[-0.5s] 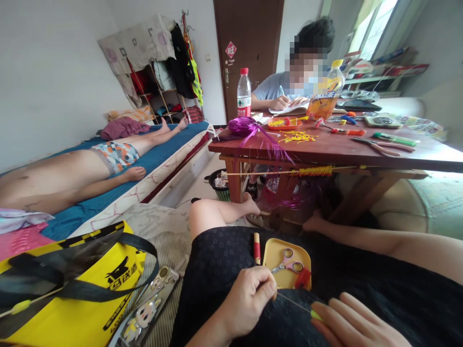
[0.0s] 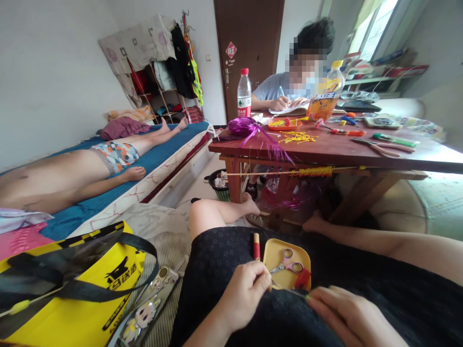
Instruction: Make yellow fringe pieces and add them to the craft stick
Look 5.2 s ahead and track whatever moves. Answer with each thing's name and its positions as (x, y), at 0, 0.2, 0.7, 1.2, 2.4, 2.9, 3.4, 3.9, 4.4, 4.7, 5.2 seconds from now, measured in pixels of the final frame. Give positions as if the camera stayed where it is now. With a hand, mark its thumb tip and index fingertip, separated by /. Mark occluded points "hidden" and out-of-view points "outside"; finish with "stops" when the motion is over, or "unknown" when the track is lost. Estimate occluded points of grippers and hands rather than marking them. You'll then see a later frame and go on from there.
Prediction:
yellow-green thread spool: (309, 300) (302, 294) (287, 284) hidden (284, 287) stops
small yellow fringe piece: (272, 283) (264, 276) (266, 279) hidden (272, 281) (273, 281) (274, 282) (273, 281) stops
left hand: (274, 272)/(267, 291) (263, 261)/(259, 280) (268, 265)/(266, 284) (276, 274)/(273, 297) (271, 268)/(269, 290) (273, 268)/(268, 292) (275, 271)/(269, 293) (274, 271)/(268, 293) (273, 269)/(268, 291) stops
right hand: (311, 284)/(309, 301) (297, 265)/(297, 277) (294, 272)/(284, 269) (290, 277)/(277, 278) (282, 285)/(277, 290) (281, 285)/(278, 296) (278, 284)/(276, 296) (275, 284)/(276, 297) stops

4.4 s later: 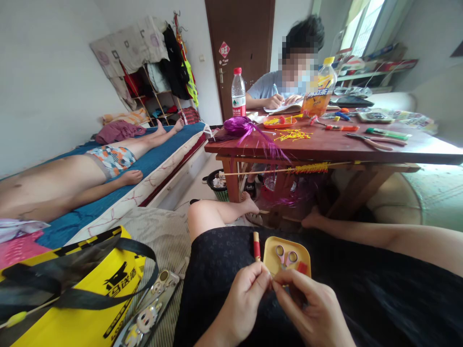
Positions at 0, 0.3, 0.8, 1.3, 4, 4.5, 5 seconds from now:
left hand: (271, 269)/(268, 290) (271, 267)/(269, 289) (270, 266)/(270, 290) (267, 266)/(270, 292) (61, 228)/(119, 217) (267, 271)/(268, 286) (268, 268)/(265, 284)

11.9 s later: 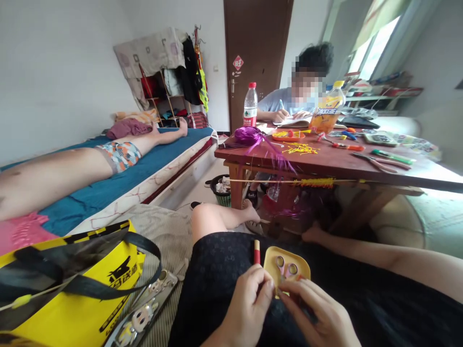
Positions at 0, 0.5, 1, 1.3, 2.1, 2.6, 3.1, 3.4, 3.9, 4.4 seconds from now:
left hand: (276, 278)/(276, 299) (280, 280)/(278, 302) (280, 280)/(275, 303) (279, 279)/(275, 302) (274, 272)/(274, 292) (289, 297)/(293, 312) (278, 274)/(277, 292) stops
right hand: (285, 296)/(279, 293) (288, 294)/(280, 296) (288, 293)/(280, 298) (285, 293)/(279, 298) (291, 289)/(280, 269) (292, 306)/(285, 258) (285, 291)/(279, 278) (288, 289)/(284, 297) stops

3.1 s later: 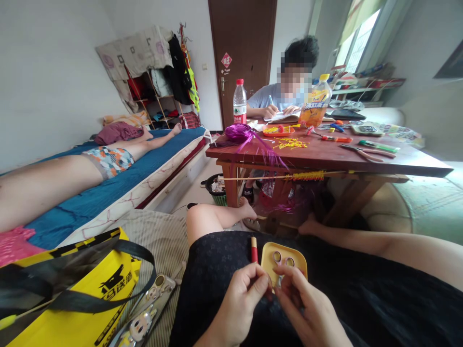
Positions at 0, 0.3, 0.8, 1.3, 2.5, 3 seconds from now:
right hand: (280, 288)/(273, 275) (282, 286)/(278, 294) (282, 288)/(278, 296) stops

